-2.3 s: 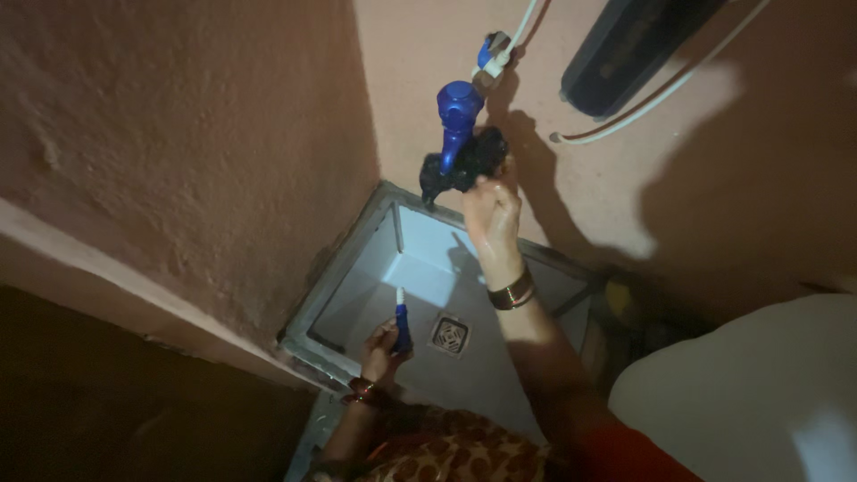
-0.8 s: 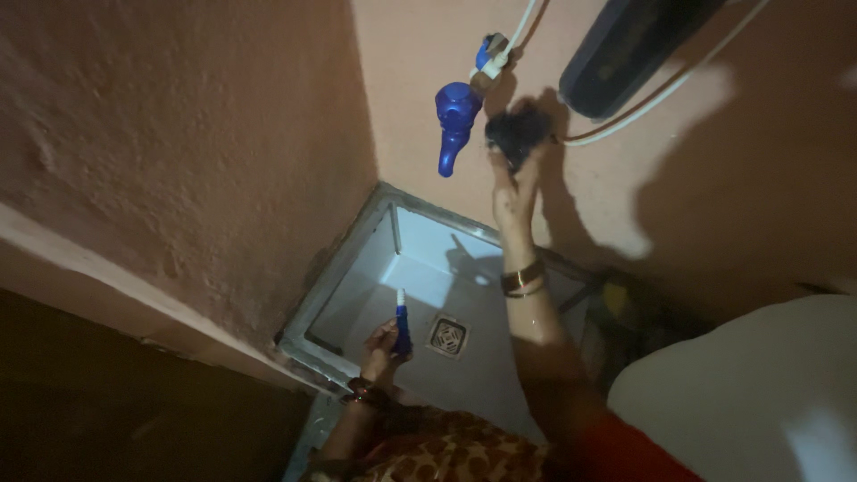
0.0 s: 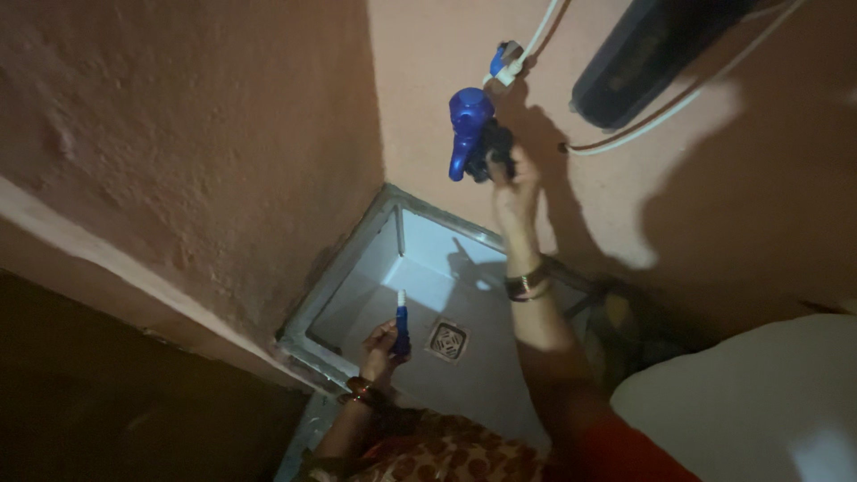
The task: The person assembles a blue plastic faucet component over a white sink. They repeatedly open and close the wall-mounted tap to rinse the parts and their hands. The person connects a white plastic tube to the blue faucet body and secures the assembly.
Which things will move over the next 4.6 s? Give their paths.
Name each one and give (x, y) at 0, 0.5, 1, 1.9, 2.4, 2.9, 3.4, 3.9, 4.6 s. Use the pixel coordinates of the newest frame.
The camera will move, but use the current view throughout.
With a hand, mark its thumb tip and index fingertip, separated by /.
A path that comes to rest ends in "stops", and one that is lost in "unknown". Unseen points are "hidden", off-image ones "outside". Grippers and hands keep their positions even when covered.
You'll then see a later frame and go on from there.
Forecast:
black scrubbing cloth: (491, 151) (479, 153) (458, 155) (447, 198) (399, 312) (417, 292) (396, 322) (411, 305) (420, 304)
right hand: (487, 152)/(490, 137) (479, 163)/(464, 130) (452, 177)/(439, 153) (448, 216)/(437, 192) (399, 325)/(389, 317) (409, 295)/(404, 284) (394, 323)/(388, 314) (419, 298)/(406, 289) (429, 289)/(416, 295)

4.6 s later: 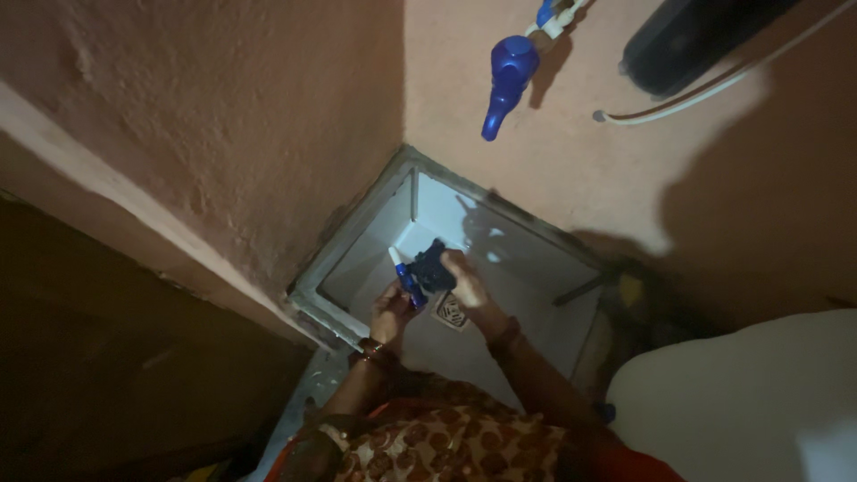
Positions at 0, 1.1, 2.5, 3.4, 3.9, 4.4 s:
blue faucet nozzle with white tube: (408, 280) (392, 286) (424, 286) (429, 271) (441, 281) (434, 283)
black scrubbing cloth: (431, 269) (441, 274) (452, 318) (444, 326) (465, 311) (482, 304)
left hand: (406, 293)/(411, 277) (390, 285)/(397, 283) (431, 282)/(433, 283) (442, 276)/(444, 281) (454, 287)/(458, 291) (443, 282)/(445, 283)
right hand: (442, 254)/(428, 260) (436, 282)/(436, 266) (441, 294)/(445, 296) (444, 305)/(443, 304) (461, 305)/(458, 299) (480, 294)/(479, 291)

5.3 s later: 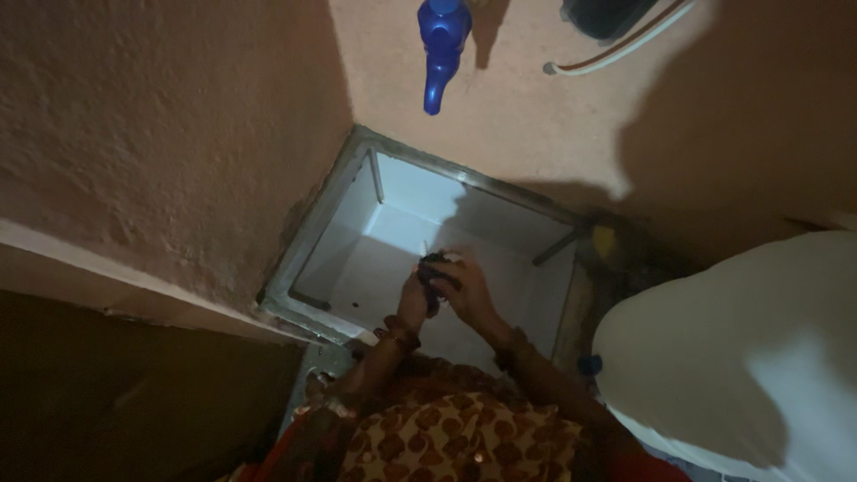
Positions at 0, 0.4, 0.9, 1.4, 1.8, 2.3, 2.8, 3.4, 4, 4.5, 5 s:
blue faucet nozzle with white tube: (430, 285) (420, 272) (414, 267) (412, 272) (406, 270) (406, 271) (415, 281) (416, 279) (397, 268) (384, 256) (373, 249)
black scrubbing cloth: (433, 273) (424, 283) (424, 286) (415, 276) (407, 288) (416, 291) (420, 248) (427, 253) (409, 247) (391, 253) (366, 243)
left hand: (434, 272)/(439, 280) (425, 269)/(429, 267) (379, 260)/(417, 254) (377, 262)/(412, 250) (369, 266)/(410, 262) (365, 265)/(406, 257) (404, 269)/(419, 257) (404, 259)/(420, 250) (389, 244)/(404, 249) (374, 238)/(392, 248) (367, 237)/(384, 240)
right hand: (435, 280)/(430, 262) (429, 284)/(419, 275) (430, 286)/(425, 281) (415, 275)/(412, 255) (405, 292)/(400, 280) (414, 293)/(411, 280) (435, 249)/(431, 228) (430, 254)/(428, 246) (420, 246)/(417, 226) (392, 252)/(399, 232) (363, 260)/(365, 246)

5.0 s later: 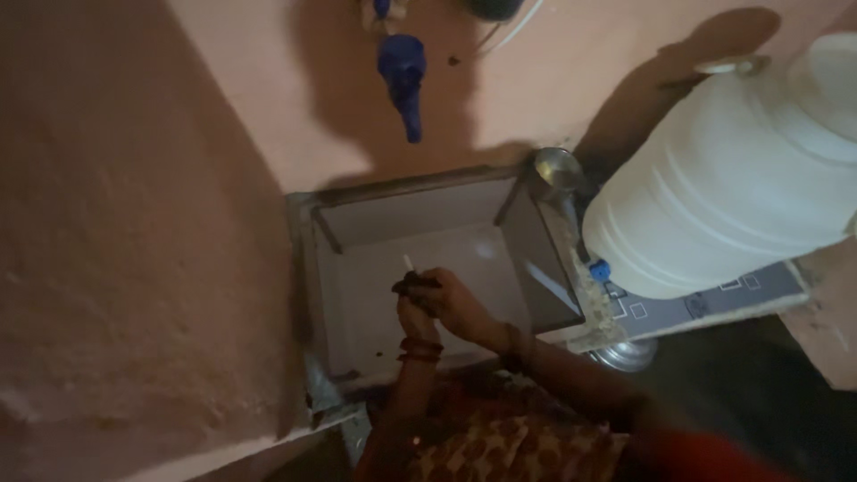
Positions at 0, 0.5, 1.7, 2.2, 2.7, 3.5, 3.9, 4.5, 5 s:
blue faucet nozzle with white tube: (415, 285) (432, 280) (456, 296) (447, 292) (443, 302) (445, 303) (436, 293) (462, 294) (460, 289)
black scrubbing cloth: (415, 284) (436, 286) (463, 289) (459, 282) (463, 309) (459, 309) (478, 256) (462, 278) (455, 266)
left hand: (404, 279)/(418, 272) (402, 290)/(427, 273) (441, 299)/(443, 284) (457, 292)/(431, 283) (421, 324)/(436, 295) (418, 327)/(435, 293) (434, 311)/(428, 289) (478, 295)/(464, 281) (478, 298)/(461, 282)
right hand: (423, 299)/(415, 287) (446, 299)/(432, 295) (472, 283)/(458, 283) (455, 288)/(441, 275) (478, 302)/(459, 306) (476, 310)/(459, 310) (496, 234)/(471, 245) (465, 283)/(454, 278) (457, 277)/(451, 268)

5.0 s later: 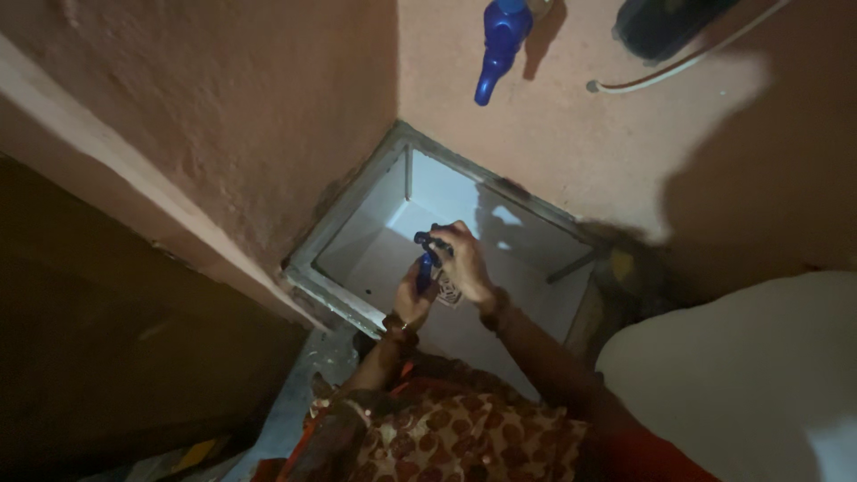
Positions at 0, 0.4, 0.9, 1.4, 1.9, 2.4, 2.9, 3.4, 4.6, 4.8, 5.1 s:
black scrubbing cloth: (435, 241) (438, 245) (491, 195) (530, 22) (537, 5) (504, 0) (493, 21) (493, 13) (485, 98) (479, 142) (468, 227)
left hand: (432, 286)/(431, 263) (433, 285)/(433, 262) (435, 278)/(427, 256) (431, 271)/(425, 254) (436, 272)/(433, 261) (439, 274)/(435, 262) (437, 276)/(435, 264) (439, 277)/(435, 266) (434, 274)/(431, 261) (426, 269)/(425, 256) (416, 272)/(418, 251)
right hand: (429, 250)/(430, 239) (436, 249)/(436, 238) (491, 196)/(495, 183) (524, 34)/(536, 7) (537, 25)/(533, 2) (486, 22)/outside (483, 4)/(490, 4) (473, 45)/outside (472, 104)/(490, 85) (467, 142)/(478, 134) (481, 201)/(470, 206)

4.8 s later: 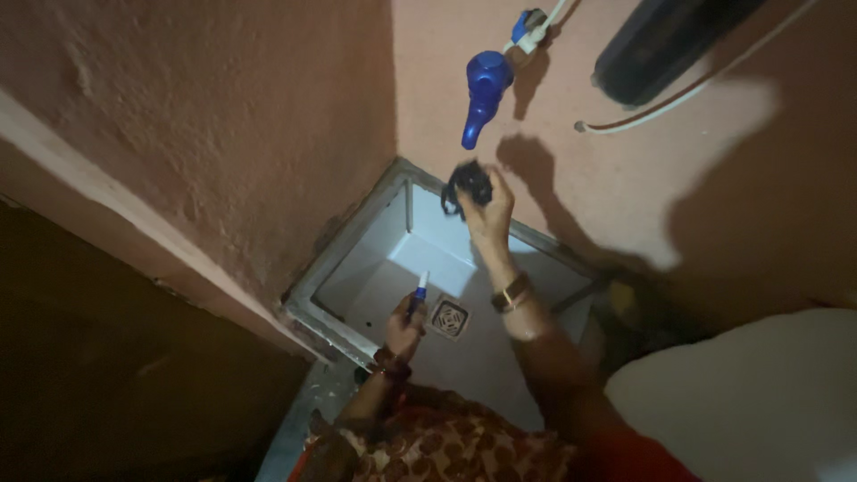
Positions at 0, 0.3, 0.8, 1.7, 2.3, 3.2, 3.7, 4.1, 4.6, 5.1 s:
blue faucet nozzle with white tube: (416, 299) (410, 296) (419, 291) (418, 277) (399, 298) (403, 276) (407, 278) (413, 276) (403, 287) (395, 283)
black scrubbing cloth: (467, 189) (460, 266) (447, 294) (446, 297) (485, 341) (506, 348) stops
left hand: (420, 307)/(419, 293) (410, 310)/(413, 289) (422, 311)/(417, 287) (409, 301)/(386, 288) (394, 292)/(405, 290) (390, 261)/(410, 273) (387, 259)/(411, 270) (381, 253)/(393, 245) (402, 262)/(412, 286) (390, 253)/(405, 276)
right hand: (456, 187)/(467, 180) (473, 241)/(462, 246) (443, 260)/(442, 271) (446, 273)/(442, 271) (442, 311)/(446, 307) (415, 304)/(421, 303) (417, 311)/(424, 308) (431, 297)/(428, 317) (422, 302)/(417, 319) (424, 301)/(406, 316)

